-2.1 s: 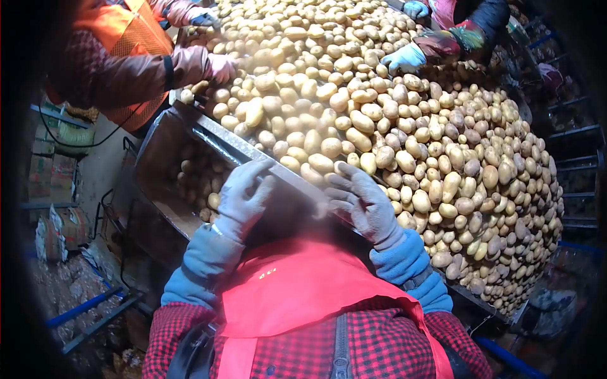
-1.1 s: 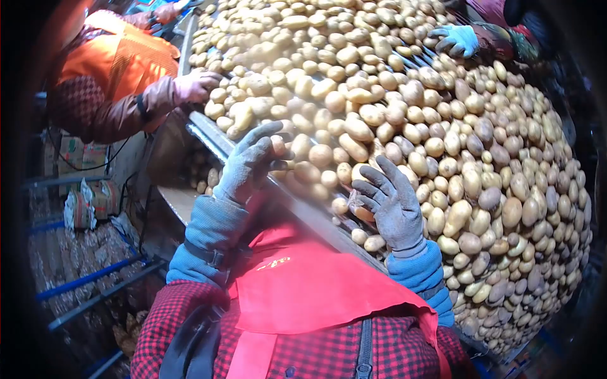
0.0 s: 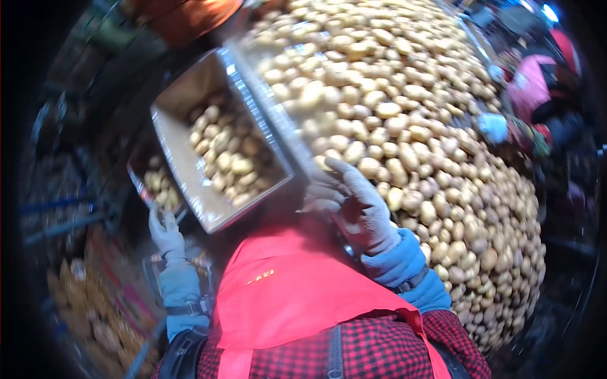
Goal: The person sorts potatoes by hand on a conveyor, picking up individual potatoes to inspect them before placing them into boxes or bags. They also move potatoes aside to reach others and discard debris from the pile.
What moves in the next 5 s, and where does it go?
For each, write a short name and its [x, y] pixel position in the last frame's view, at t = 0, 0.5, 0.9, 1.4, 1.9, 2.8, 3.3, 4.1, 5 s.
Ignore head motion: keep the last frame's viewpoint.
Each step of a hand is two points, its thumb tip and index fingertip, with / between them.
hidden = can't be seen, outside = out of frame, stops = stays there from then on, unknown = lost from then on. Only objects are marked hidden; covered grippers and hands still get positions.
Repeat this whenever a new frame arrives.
left hand: [166, 211]/[155, 202] [414, 210]/[446, 193] [441, 181]/[452, 169] [366, 96]/[386, 85] [406, 162]/[427, 152] [389, 88]/[403, 76] [437, 108]/[442, 84] [433, 55]/[439, 40] [402, 51]/[398, 45]
right hand: [350, 170]/[328, 164] [435, 231]/[433, 211] [425, 223]/[431, 208] [428, 196]/[419, 182] [431, 194]/[418, 179] [428, 195]/[417, 176] [452, 163]/[434, 145] [448, 166]/[431, 150] [454, 169]/[434, 148]

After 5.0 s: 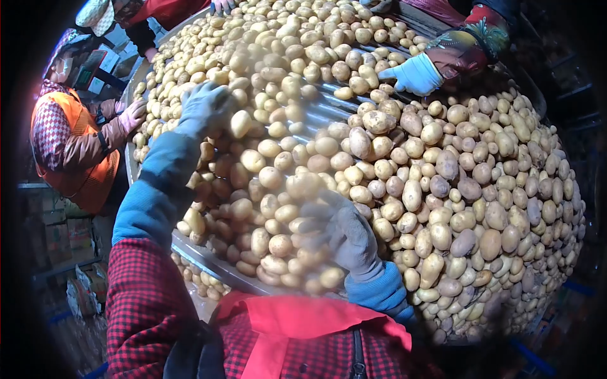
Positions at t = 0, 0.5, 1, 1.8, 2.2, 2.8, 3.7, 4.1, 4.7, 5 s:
small oval yellow potato: hidden hidden hidden [341, 226] [339, 227] [341, 225] [350, 232] [347, 230] [352, 235] [353, 233]
oblong yellow potato: hidden hidden hidden hidden hidden hidden hidden [299, 172] [346, 217] [348, 216]
left hand: [232, 100]/[228, 95] [296, 140]/[303, 126] [301, 130]/[295, 126] [297, 128]/[297, 120] [297, 110]/[294, 98] [322, 194]/[330, 158] [310, 153]/[315, 143] [316, 178]/[322, 157] [284, 192]/[291, 169] [239, 192]/[239, 168]
right hand: [349, 206]/[317, 191] [348, 206]/[318, 189] [355, 203]/[332, 179] [356, 203]/[333, 185] [357, 201]/[331, 185] [328, 228]/[340, 182] [372, 209]/[348, 190] [350, 227]/[347, 187] [366, 210]/[346, 188] [377, 207]/[350, 190]

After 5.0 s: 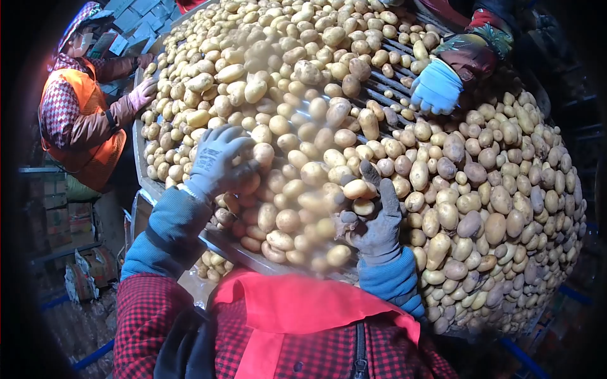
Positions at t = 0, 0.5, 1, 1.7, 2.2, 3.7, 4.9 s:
scrap of brown debris: [341, 226] [346, 223] [356, 229] [362, 223] [360, 223] [403, 228] [399, 232]
small oval yellow potato: [363, 207] [370, 207] [382, 215] [385, 212] [384, 213] [427, 224] [432, 208]
oblong yellow potato: [358, 189] [368, 190] [378, 197] [381, 195] [382, 193] [432, 205] [426, 217]
left hand: [249, 164]/[251, 140] [311, 198]/[325, 182] [371, 134]/[387, 101] [317, 155]/[318, 149] [295, 133]/[303, 121] [329, 201]/[346, 184] [340, 192]/[351, 174]
right hand: [387, 181]/[361, 164] [393, 184]/[369, 165] [367, 214]/[382, 172] [378, 204]/[385, 172] [379, 204]/[385, 172] [462, 213]/[442, 181] [457, 212]/[442, 182]

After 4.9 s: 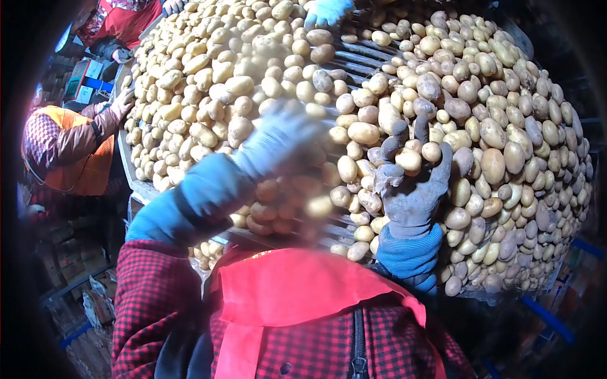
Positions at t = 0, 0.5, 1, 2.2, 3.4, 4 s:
small oval yellow potato: [413, 148] [410, 146] [403, 149] [379, 150] [393, 142] [397, 142]
oblong yellow potato: [408, 159] [403, 158] [395, 161] [364, 160] [386, 150] [389, 149]
small round potato: [432, 152] [427, 151] [422, 152] [397, 159] [408, 157] [411, 157]
small blemished potato: hidden hidden hidden [378, 169] [390, 180] [393, 179]
left hand: [313, 149]/[320, 128] [312, 191]/[317, 173] [236, 157]/[241, 140] [376, 140]/[404, 104] [262, 179]/[264, 140] [234, 127]/[238, 112]
right hand: [442, 148]/[418, 118] [430, 150]/[415, 126] [402, 159]/[407, 131] [415, 142]/[377, 119] [425, 146]/[397, 120] [421, 153]/[402, 124]

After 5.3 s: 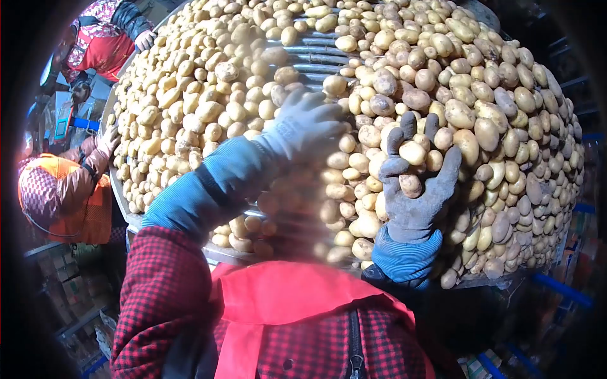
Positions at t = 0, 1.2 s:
small oval yellow potato: [420, 142] [384, 146]
oblong yellow potato: [413, 153] [376, 160]
small round potato: [434, 160] [401, 158]
small blemished potato: [410, 185] [381, 189]
left hand: [333, 145]/[345, 130] [322, 111]/[332, 94]
right hand: [457, 152]/[428, 119] [425, 143]/[384, 116]

